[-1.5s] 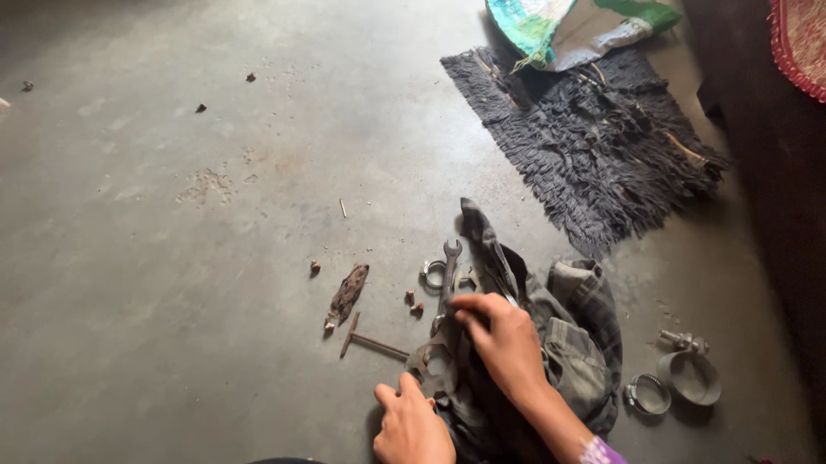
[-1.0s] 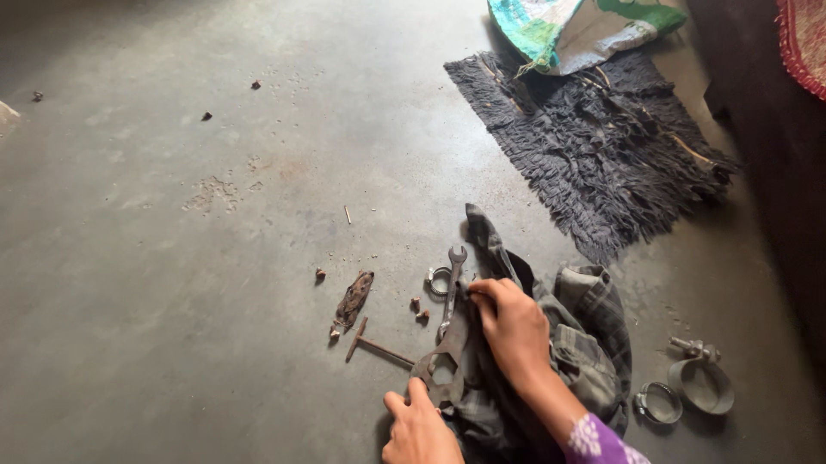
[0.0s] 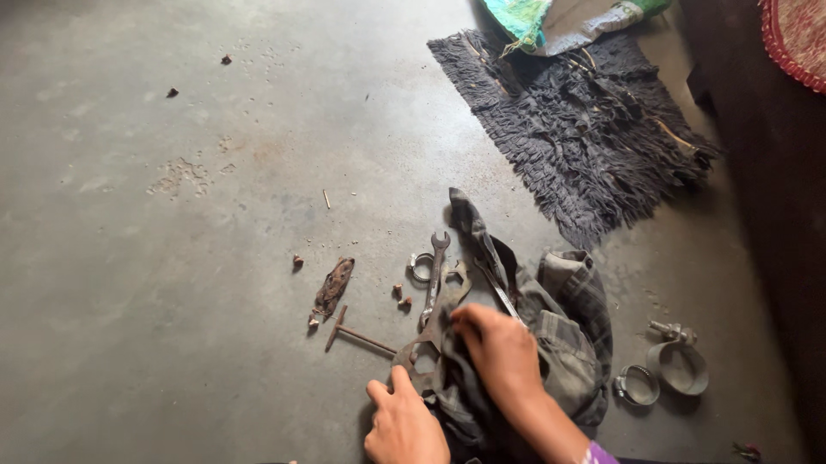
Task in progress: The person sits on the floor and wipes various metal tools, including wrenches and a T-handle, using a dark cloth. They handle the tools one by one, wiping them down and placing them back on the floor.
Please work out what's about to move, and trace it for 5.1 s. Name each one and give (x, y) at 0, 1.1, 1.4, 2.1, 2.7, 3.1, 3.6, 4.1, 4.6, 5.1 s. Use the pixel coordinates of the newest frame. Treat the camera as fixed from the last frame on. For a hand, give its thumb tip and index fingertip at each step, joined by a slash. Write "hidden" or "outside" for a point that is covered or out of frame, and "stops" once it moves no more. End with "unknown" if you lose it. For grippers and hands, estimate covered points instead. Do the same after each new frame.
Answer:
dark plaid cloth: (529, 338) (522, 342) (521, 337) (506, 336) (504, 339) (513, 337) (524, 350) (524, 347) (528, 347) (531, 340)
flat spanner with hexagonal holes: (435, 325) (410, 345) (400, 351) (459, 306) stops
silver open-ended wrench: (434, 278) (434, 278) (434, 278) (424, 293) (417, 292) (407, 287) (447, 341) (437, 363) (447, 335) (446, 329)
left hand: (406, 400)/(399, 380) (405, 399)/(399, 382) (401, 392)/(399, 383) (420, 318)/(388, 313) (408, 316)/(389, 318) (402, 314)/(385, 313) (427, 366)/(425, 368) (427, 363)/(432, 373) (433, 354)/(434, 355) (440, 359)/(441, 356)
right hand: (459, 326)/(456, 317) (433, 268)/(431, 263) (424, 308)/(424, 309) (506, 317)/(490, 307) (489, 348)/(511, 326) (543, 325)/(543, 300) (442, 365)/(432, 340) (455, 359)/(447, 348) (467, 316)/(462, 304) (461, 300)/(455, 291)

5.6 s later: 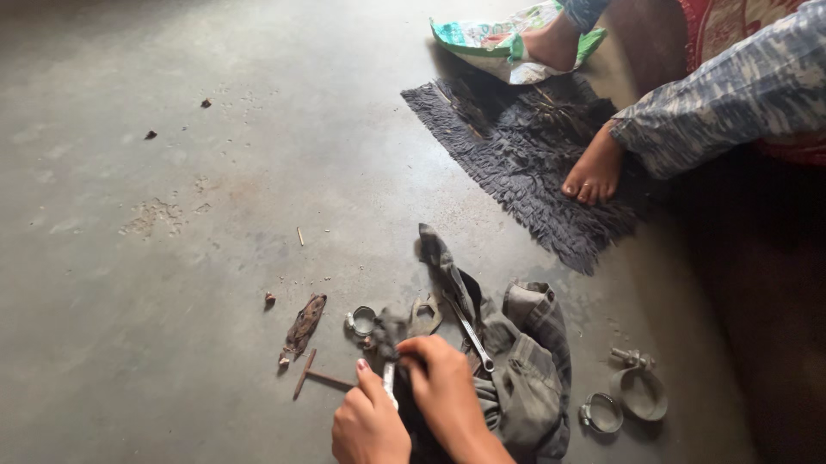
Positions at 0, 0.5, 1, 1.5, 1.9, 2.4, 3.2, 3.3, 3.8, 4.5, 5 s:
dark plaid cloth: (497, 371) (495, 374) (500, 374) (504, 381) (501, 381) (498, 377) (491, 375) (494, 374) (487, 380) (486, 375) (475, 378)
silver open-ended wrench: (390, 379) (394, 380) (407, 382) (401, 389) (397, 354) (387, 383) (392, 377) (397, 377) (384, 384) (386, 365) (359, 359)
left hand: (366, 364)/(384, 394) (377, 358)/(385, 382) (390, 364)/(408, 408) (394, 397)/(403, 433) (381, 410)/(380, 399) (374, 414)/(385, 411) (392, 417)/(392, 411) (396, 416)/(403, 411) (381, 408)/(379, 405) (380, 401)/(389, 404) (355, 392)/(367, 391)
right hand: (408, 358)/(404, 348) (409, 363)/(404, 356) (422, 345)/(419, 335) (414, 352)/(410, 347) (395, 394)/(389, 389) (393, 373)/(385, 371) (399, 364)/(392, 361) (402, 335)/(396, 333) (397, 364)/(387, 359) (406, 321)/(399, 319) (453, 383)/(440, 369)

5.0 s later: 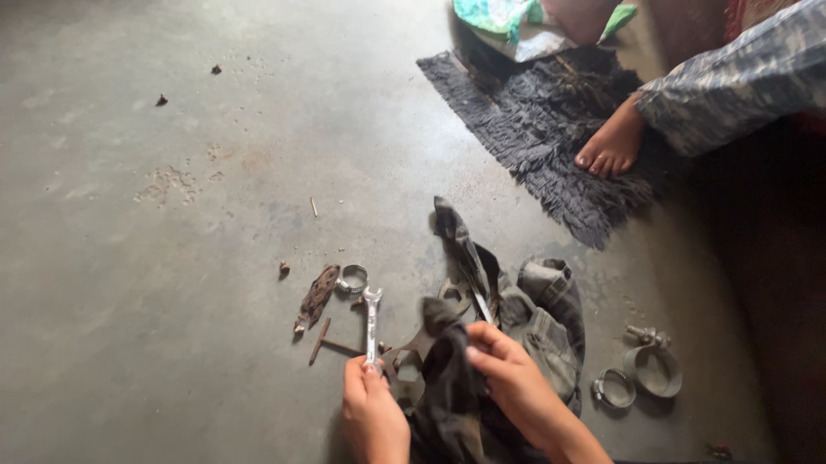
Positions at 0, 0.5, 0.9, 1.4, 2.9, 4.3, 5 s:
dark plaid cloth: (488, 354) (489, 361) (493, 358) (486, 352) (508, 339) (498, 341) (507, 345)
silver open-ended wrench: (372, 333) (421, 322) stops
rusty T-handle tool: (341, 348) (359, 357) (371, 363) hidden hidden hidden hidden
left hand: (367, 366)/(379, 365) (350, 360)/(345, 330) (339, 339)/(346, 337) (393, 325)/(383, 329) (439, 349)/(436, 357) (446, 364)/(437, 369) (459, 305)/(448, 297)
right hand: (465, 359)/(452, 345) (495, 346)/(472, 325) (493, 343)/(474, 328) (475, 343)/(466, 302) (475, 342)/(461, 332) (459, 330)/(444, 333) (456, 345)/(438, 328)

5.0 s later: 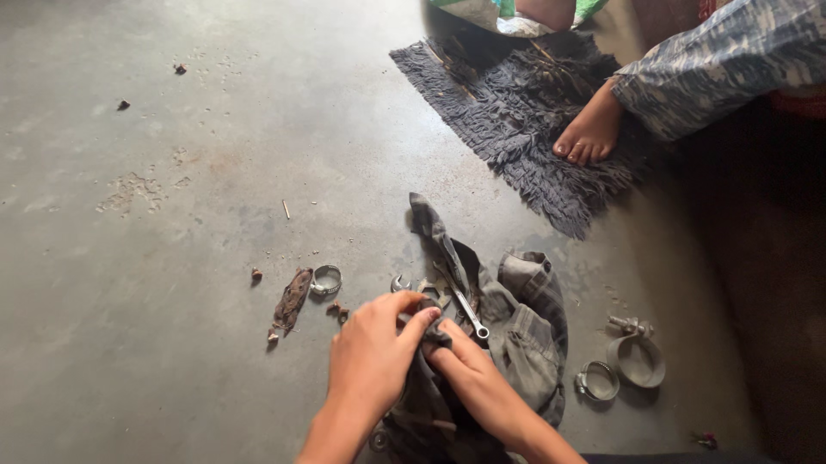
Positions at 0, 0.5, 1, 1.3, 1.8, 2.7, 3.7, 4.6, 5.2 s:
dark plaid cloth: (484, 345) (471, 344) (472, 349) (474, 348) (476, 347) (472, 350) (472, 345) (473, 355) (468, 360)
silver open-ended wrench: (399, 285) (399, 285) (399, 285) (399, 285) (399, 285) (399, 285) (399, 285) (388, 329) (384, 327)
rusty T-handle tool: hidden hidden (424, 390) (415, 406) (406, 339) (422, 311) (320, 309) stops
left hand: (431, 307)/(422, 298) (411, 303)/(409, 290) (421, 310)/(425, 299) (423, 313)/(427, 307) (386, 290)/(391, 284) (403, 282)/(402, 276) (387, 356)/(358, 336) (389, 349)/(367, 342) (385, 350)/(366, 342)
right hand: (431, 348)/(414, 331) (435, 347)/(411, 355) (443, 337)/(425, 355) (439, 346)/(425, 348) (473, 328)/(453, 330) (459, 311)/(438, 333) (448, 311)/(437, 303) (407, 293)/(405, 290) (398, 294)/(398, 295)

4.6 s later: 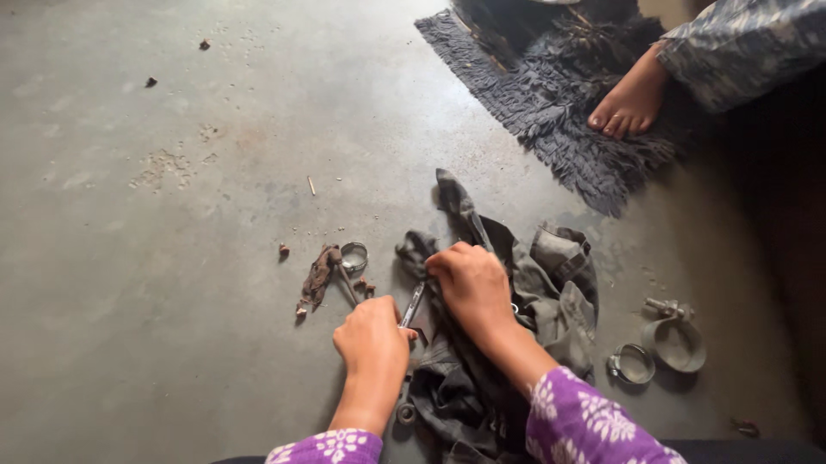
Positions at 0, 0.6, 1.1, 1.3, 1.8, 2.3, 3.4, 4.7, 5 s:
silver open-ended wrench: (413, 307) (409, 305) (414, 306) (418, 301) (417, 295) (417, 310) (424, 310) (431, 312) (422, 329)
left hand: (411, 327)/(390, 321) (407, 329)/(389, 321) (406, 331)/(393, 324) (396, 324)/(386, 325) (403, 322)/(407, 326) (412, 325)/(410, 324) (415, 323)/(416, 325) (418, 324)/(419, 326) (406, 322)/(407, 321)
right hand: (431, 273)/(428, 270) (421, 274)/(421, 274) (428, 274)/(425, 274) (451, 241)/(449, 237) (471, 270)/(465, 261) (435, 284)/(431, 278) (440, 264)/(437, 259) (450, 273)/(449, 268) (435, 318)/(430, 309)

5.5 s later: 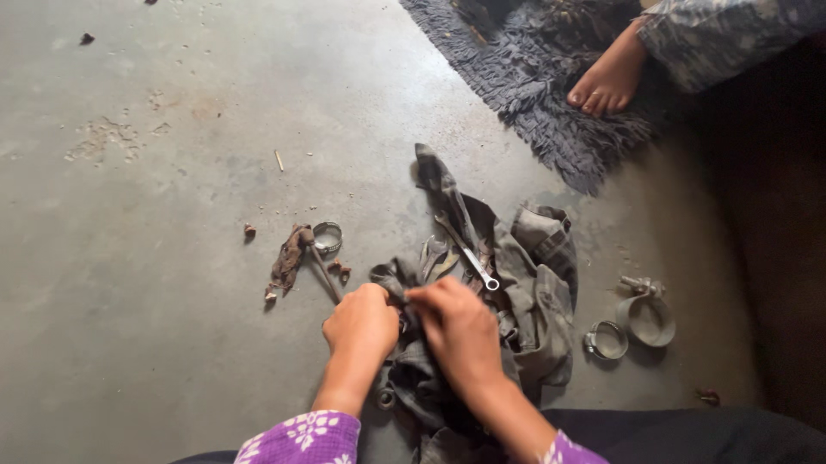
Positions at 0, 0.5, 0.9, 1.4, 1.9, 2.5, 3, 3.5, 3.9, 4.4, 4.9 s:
dark plaid cloth: (484, 316) (484, 314) (475, 325) (475, 322) (480, 323) (482, 324) (481, 323) (486, 330) (480, 332) (480, 321) (480, 316)
flat spanner with hexagonal holes: (436, 262) (436, 262) (436, 262) (436, 262) (436, 262) (436, 262) (430, 272) (424, 282) (434, 263) (412, 288) (415, 278)
silver open-ended wrench: (401, 312) (407, 304) (420, 292) (424, 293) (426, 289) (390, 278) (378, 259) stops
left hand: (391, 306)/(390, 302) (400, 306)/(392, 305) (401, 309)/(398, 314) (400, 306)/(400, 307) (405, 305)/(401, 307) (367, 282)/(350, 271) (390, 340)/(354, 312) (376, 327)/(356, 309) (397, 328)/(359, 310) (392, 350)/(376, 296) (395, 334)/(383, 287)
right hand: (420, 305)/(414, 297) (426, 290)/(423, 280) (440, 256)/(442, 251) (446, 249)/(446, 244) (441, 252)/(446, 241) (429, 285)/(429, 272) (414, 299)/(409, 296) (396, 327)/(393, 323) (416, 313)/(412, 303) (512, 274)/(479, 283) (506, 273)/(483, 267)

